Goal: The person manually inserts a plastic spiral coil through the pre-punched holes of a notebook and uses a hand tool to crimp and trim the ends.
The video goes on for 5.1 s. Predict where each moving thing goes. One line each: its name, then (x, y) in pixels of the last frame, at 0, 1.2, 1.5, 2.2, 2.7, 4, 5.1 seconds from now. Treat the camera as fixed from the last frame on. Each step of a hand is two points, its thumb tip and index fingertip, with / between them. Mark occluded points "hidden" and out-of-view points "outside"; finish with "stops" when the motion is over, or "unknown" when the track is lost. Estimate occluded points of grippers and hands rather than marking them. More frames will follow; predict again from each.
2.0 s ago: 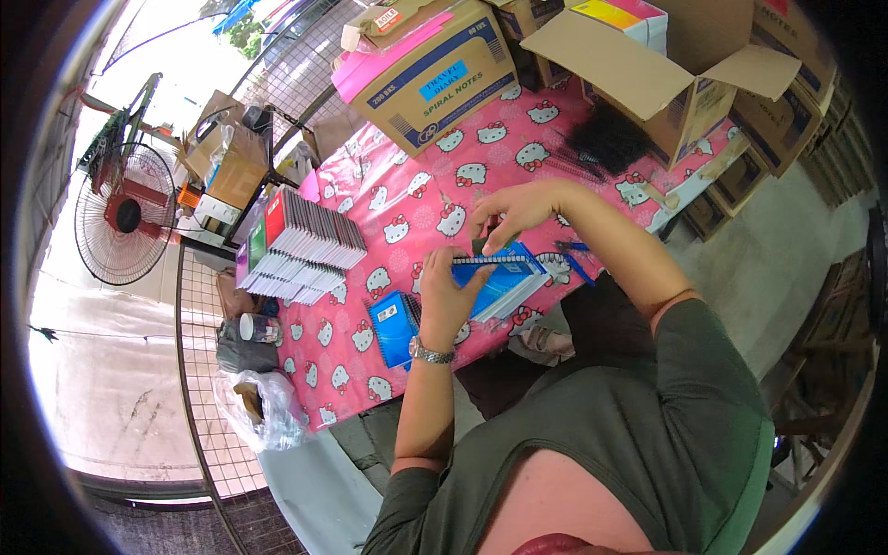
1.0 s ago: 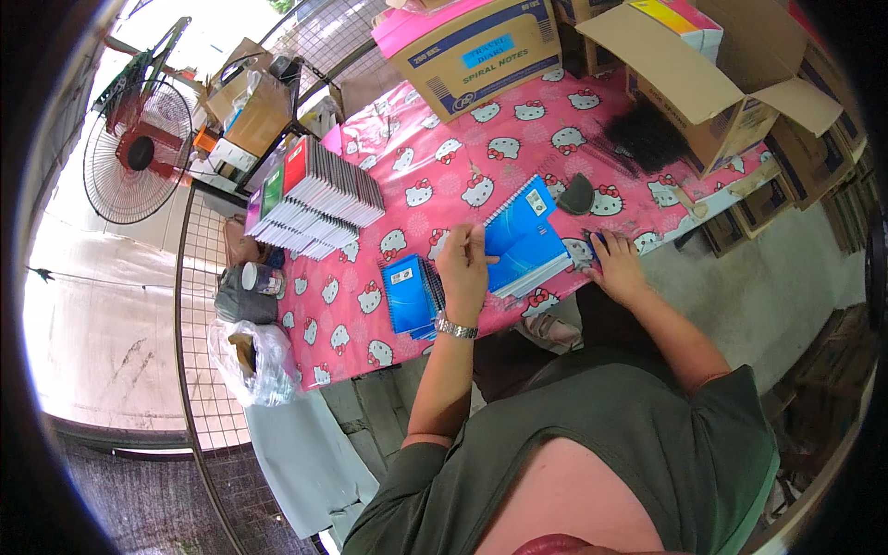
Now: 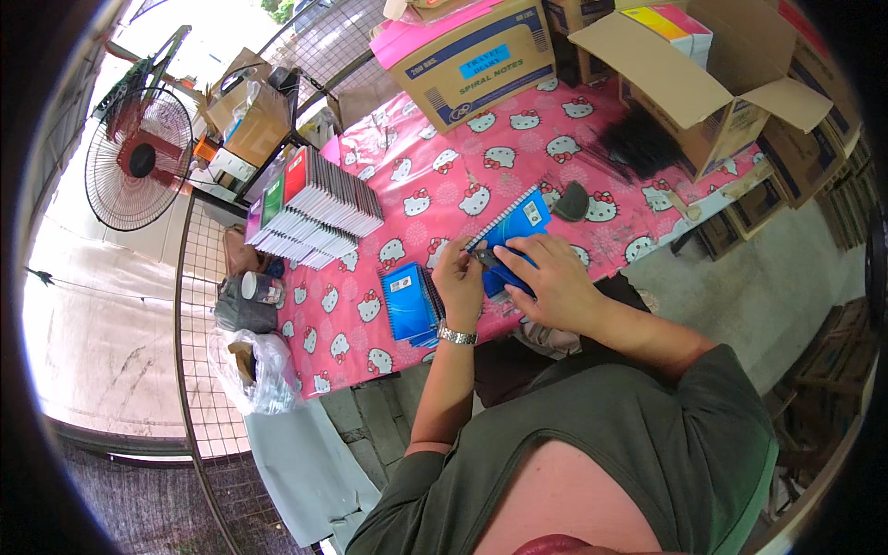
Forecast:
blue-handled pliers: (505, 269) (586, 242) stops
dark green rubber pad: (570, 203) (570, 203) (570, 203) (570, 203) hidden (585, 199) (517, 232)
blue notebook: (511, 233) (408, 296) stops
blue notebook: hidden (523, 251) (523, 250) (505, 246) (503, 241) (510, 243) (502, 252)
left hand: (476, 254)/(472, 239) (528, 281)/(528, 262) (519, 275)/(524, 256) (508, 250)/(504, 234) (517, 248)/(509, 235) (517, 252)/(512, 244) (521, 263)/(495, 241)
right hand: (514, 292)/(502, 250) (607, 170)/(604, 165) (609, 164)/(604, 154) (596, 152)/(586, 144) (563, 187)/(549, 181) (595, 214)/(573, 197) (534, 242)/(519, 233)

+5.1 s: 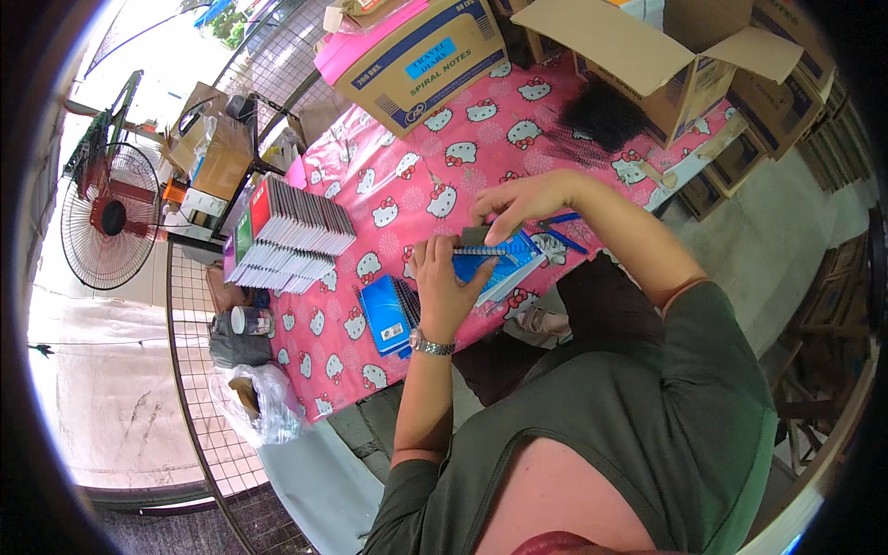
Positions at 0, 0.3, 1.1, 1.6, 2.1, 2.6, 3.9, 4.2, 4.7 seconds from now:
blue-handled pliers: (558, 229) (558, 229) (558, 229) (570, 223) (480, 281) (586, 218) hidden hidden (573, 230)
dark green rubber pad: (476, 237) (470, 235) (474, 189) (536, 176) (536, 176) (536, 176) (536, 176) (536, 176) (505, 200)
blue notebook: (465, 259) (460, 260) (468, 252) (470, 239) (467, 234) (381, 315) stops
blue notebook: hidden hidden (487, 266) (487, 266) (487, 266) (487, 266) (464, 241) (465, 243) (462, 250)
black spiral coil: (493, 251) (487, 252) (462, 240) (461, 222) (463, 228) (399, 310) hidden hidden hidden
black spiral coil: hidden hidden hidden hidden hidden hidden (527, 227) (523, 235) (513, 244)
left hand: (491, 262)/(460, 245) (490, 262)/(452, 245) (450, 253)/(438, 248) (445, 255)/(440, 251) (448, 270)/(439, 255) (373, 342)/(361, 337) (493, 241)/(486, 225) (493, 247)/(487, 229) (492, 252)/(471, 239)
right hand: (498, 242)/(484, 232) (489, 240)/(472, 233) (486, 204)/(485, 189) (565, 244)/(562, 208) (496, 304)/(473, 267) (548, 225)/(545, 203) (522, 232)/(501, 215) (509, 242)/(494, 219) (522, 198)/(484, 199)

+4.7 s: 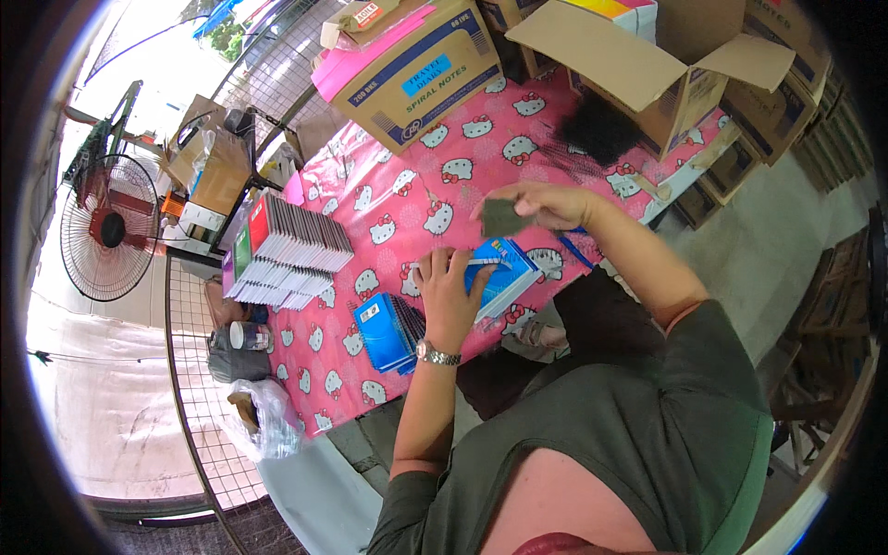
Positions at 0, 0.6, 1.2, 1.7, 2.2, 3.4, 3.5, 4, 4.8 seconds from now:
blue-handled pliers: (573, 246) (573, 246) (573, 246) (573, 246) hidden (544, 240) (552, 248) (559, 254) (559, 254)
dark green rubber pad: (502, 218) (501, 233) (470, 241) (459, 242) (501, 219) stops
blue notebook: (461, 269) (470, 273) (475, 272) (473, 271) (462, 254) (374, 324) (375, 337) stops
blue notebook: hidden hidden hidden (483, 283) (483, 283) (483, 283) (483, 283) (484, 271) (455, 265)
black spiral coil: (511, 261) (508, 262) (489, 260) (480, 260) (455, 236) (370, 303) hidden hidden hidden
black spiral coil: hidden hidden hidden hidden hidden hidden hidden (558, 162) (517, 241)
left hand: (490, 269)/(469, 256) (497, 270)/(469, 255) (469, 272)/(452, 261) (467, 269)/(449, 259) (437, 268)/(436, 265) (354, 298)/(351, 287) (359, 302)/(354, 291) (509, 295)/(508, 278) (478, 254)/(472, 243)
right hand: (519, 215)/(482, 217) (508, 246)/(478, 240) (480, 240)/(457, 245) (474, 244)/(456, 244) (537, 235)/(548, 216) (549, 252)/(550, 222) (557, 252)/(556, 228) (549, 189)/(545, 171) (511, 248)/(497, 234)

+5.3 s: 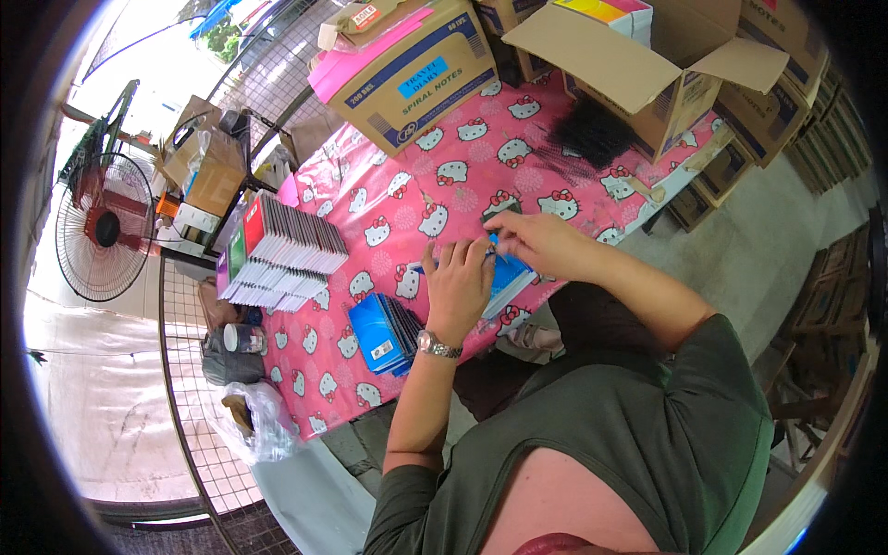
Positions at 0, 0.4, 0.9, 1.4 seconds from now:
dark green rubber pad: (499, 212) (494, 222) (484, 221) (484, 257)
black spiral coil: (513, 251) (502, 263) (500, 266) (493, 268)
left hand: (487, 260)/(482, 241) (483, 265)/(479, 253) (476, 274)/(459, 261) (482, 274)/(461, 261)
right hand: (505, 248)/(494, 227) (501, 237)/(495, 217) (492, 229)/(470, 227) (503, 257)/(478, 256)

